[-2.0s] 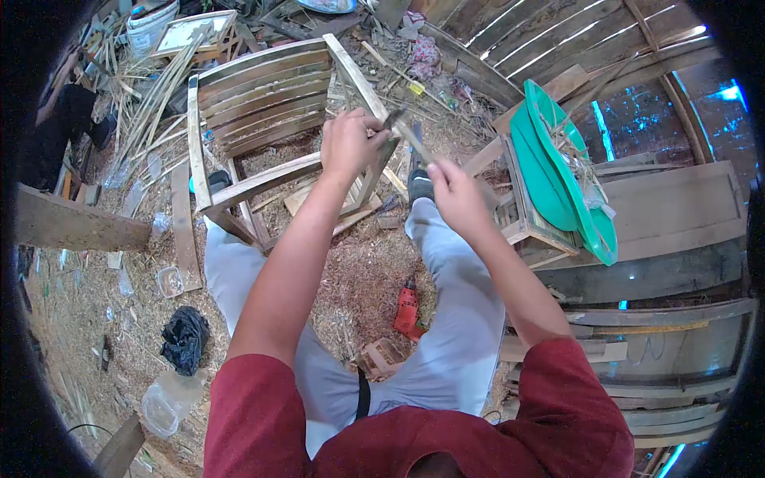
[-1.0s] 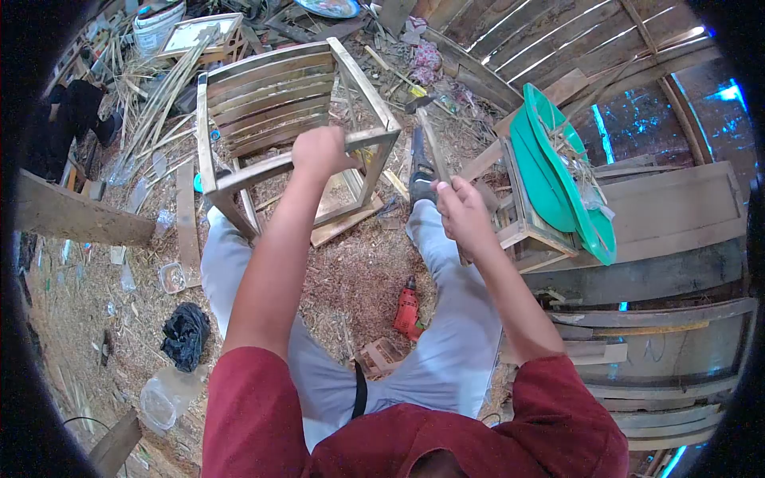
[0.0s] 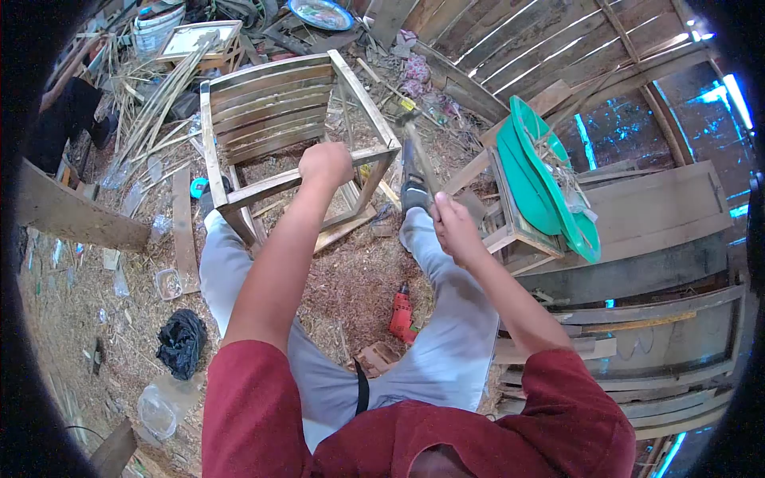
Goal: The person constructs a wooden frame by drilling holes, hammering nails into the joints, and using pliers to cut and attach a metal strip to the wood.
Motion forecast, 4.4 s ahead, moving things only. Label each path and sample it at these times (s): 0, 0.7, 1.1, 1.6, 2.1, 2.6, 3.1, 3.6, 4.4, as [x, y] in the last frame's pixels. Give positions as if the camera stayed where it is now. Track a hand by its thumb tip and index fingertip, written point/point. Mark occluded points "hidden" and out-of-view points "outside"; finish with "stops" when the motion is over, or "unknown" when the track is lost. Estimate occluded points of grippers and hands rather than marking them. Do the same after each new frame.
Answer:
wooden-handled hammer: [423, 161] [431, 165] [450, 152] [412, 174] [414, 176] [436, 162] [439, 139] [474, 120] [436, 142]
right hand: [440, 192]/[437, 216] [447, 188]/[445, 212] [449, 190]/[442, 217] [433, 197]/[437, 221] [438, 196]/[442, 223] [451, 189]/[452, 219] [456, 174]/[452, 212] [469, 170]/[455, 195] [451, 183]/[440, 210]

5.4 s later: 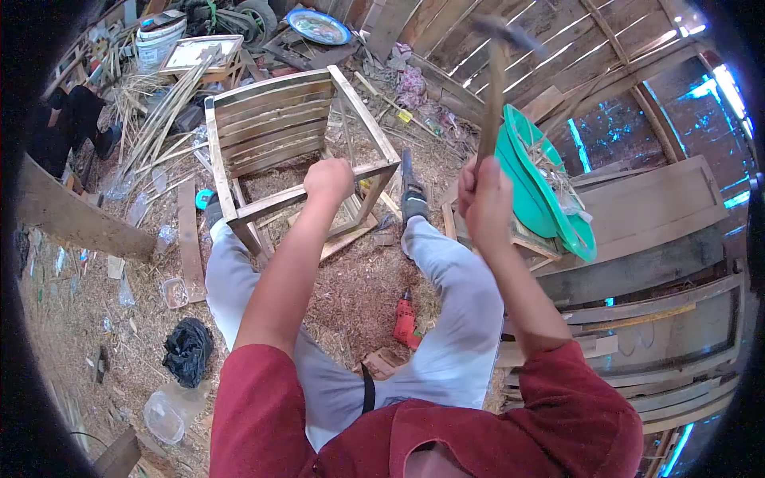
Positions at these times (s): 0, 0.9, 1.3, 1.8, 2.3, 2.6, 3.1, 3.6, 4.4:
wooden-handled hammer: [491, 114] [512, 138] [513, 112] [493, 150] [434, 185] [497, 115] [500, 133] [452, 170] [505, 118]
right hand: [468, 169]/[451, 193] [475, 181]/[461, 197] [489, 160]/[465, 191] [463, 181]/[453, 201] [442, 194]/[439, 220] [479, 164]/[463, 198] [471, 173]/[456, 203] [452, 188]/[457, 202] [493, 157]/[474, 189]

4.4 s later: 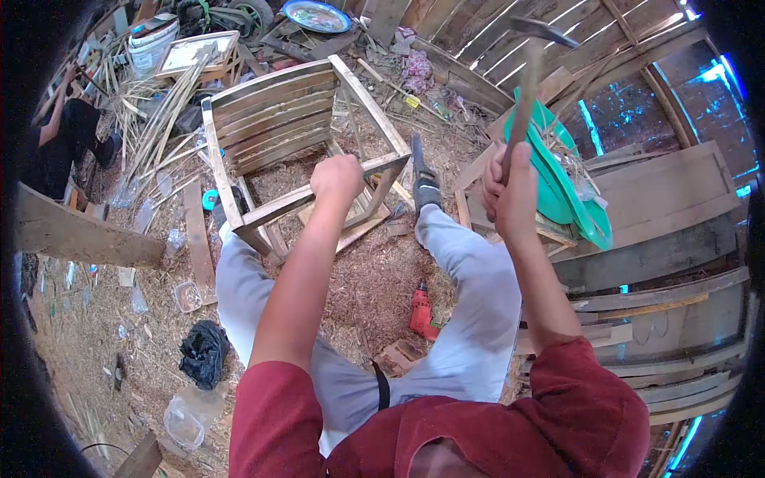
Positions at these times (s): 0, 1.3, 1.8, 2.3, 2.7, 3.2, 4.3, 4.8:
wooden-handled hammer: [524, 108] [489, 116] [494, 126] [433, 177] [497, 144] [453, 141] [416, 132] [413, 143]
slatted wooden frame: [301, 146] [301, 152] [300, 153] [299, 152] [299, 153] [301, 152] [341, 150] [347, 150]
left hand: [349, 177]/[347, 176] [349, 178]/[347, 176] [348, 179]/[347, 177] [349, 179]/[347, 177] [347, 177]/[345, 177] [347, 178]/[346, 177] [323, 182]/[311, 170] [319, 178]/[309, 163]
right hand: [512, 150]/[491, 184] [483, 166]/[473, 200] [474, 178]/[465, 200] [456, 194]/[454, 214] [470, 182]/[467, 205] [458, 179]/[457, 180] [385, 176]/[393, 160] [389, 165]/[393, 165]

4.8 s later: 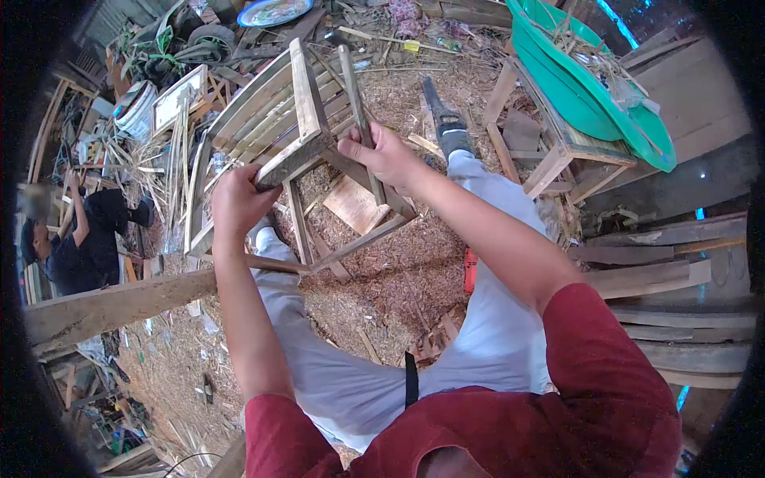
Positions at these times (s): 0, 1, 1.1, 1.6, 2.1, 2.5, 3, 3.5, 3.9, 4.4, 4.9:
wooden-handled hammer: [359, 110] [437, 75] [444, 83] [434, 71] [431, 74] [375, 100] [328, 34] [314, 10] [297, 90] [312, 109] [407, 235]
slatted wooden frame: [290, 151] [297, 145] [297, 143] [297, 147] [285, 156] [277, 157] [264, 123] [334, 79] [333, 119] [315, 142] [326, 150]
left hand: [278, 189]/[266, 178] [350, 149]/[336, 150] [353, 147]/[337, 146] [347, 150]/[339, 148] [349, 161]/[335, 157] [318, 171]/[305, 168] [253, 136]/[239, 137] [300, 135]/[299, 138] [311, 203]/[316, 181] [267, 166]/[299, 157] [288, 177]/[310, 176]
right hand: [336, 148]/[348, 143] [465, 116]/[467, 123] [479, 118]/[483, 123] [474, 100]/[487, 108] [436, 93]/[436, 118] [378, 106]/[364, 118] [323, 45]/[313, 62] [314, 37]/[318, 46] [311, 116]/[324, 117] [325, 138]/[328, 146] [425, 271]/[424, 292]

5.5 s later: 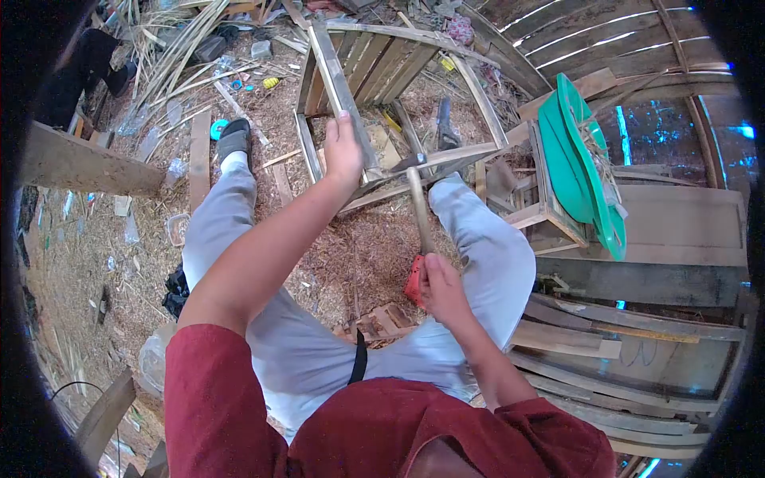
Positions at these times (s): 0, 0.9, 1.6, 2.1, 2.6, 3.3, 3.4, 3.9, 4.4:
wooden-handled hammer: [422, 215] [463, 211] [467, 208] [437, 186] [468, 168] [431, 181] [447, 182] stops
right hand: [434, 258]/[427, 276] [443, 255]/[432, 275] [458, 243]/[441, 265] [463, 206]/[466, 224] [476, 187]/[469, 209] [458, 199]/[457, 219] [458, 199]/[456, 219] [455, 203]/[452, 219] [457, 200]/[448, 222]

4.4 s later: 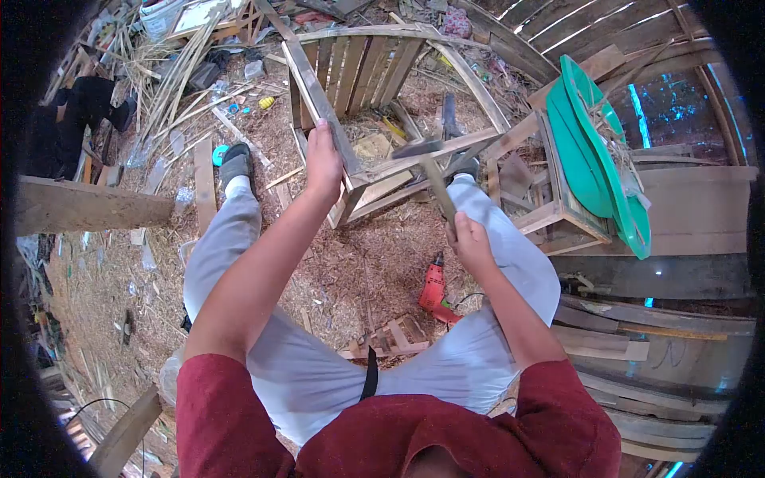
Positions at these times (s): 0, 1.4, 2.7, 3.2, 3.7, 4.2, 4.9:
wooden-handled hammer: [441, 194] [393, 253] [489, 63] [479, 26] [449, 11] [444, 71] [395, 118]
slatted wooden frame: [385, 117] [386, 123] [390, 98] [377, 88] [377, 88] [376, 99] [378, 119]
long thin strip: [390, 32] [390, 32] [390, 32] [393, 33] [379, 40] [394, 71] [356, 138]
left hand: [319, 121]/[336, 130] [323, 120]/[311, 115] [366, 77]/[364, 77] [400, 45]/[400, 50] [344, 57]/[334, 46] [322, 71]/[307, 68] [348, 127]/[333, 134]
right hand: [454, 212]/[448, 235] [397, 263]/[398, 294] [476, 70]/[476, 80] [467, 39]/[469, 38] [458, 35]/[461, 30] [460, 107]/[463, 98] [381, 179]/[392, 161]

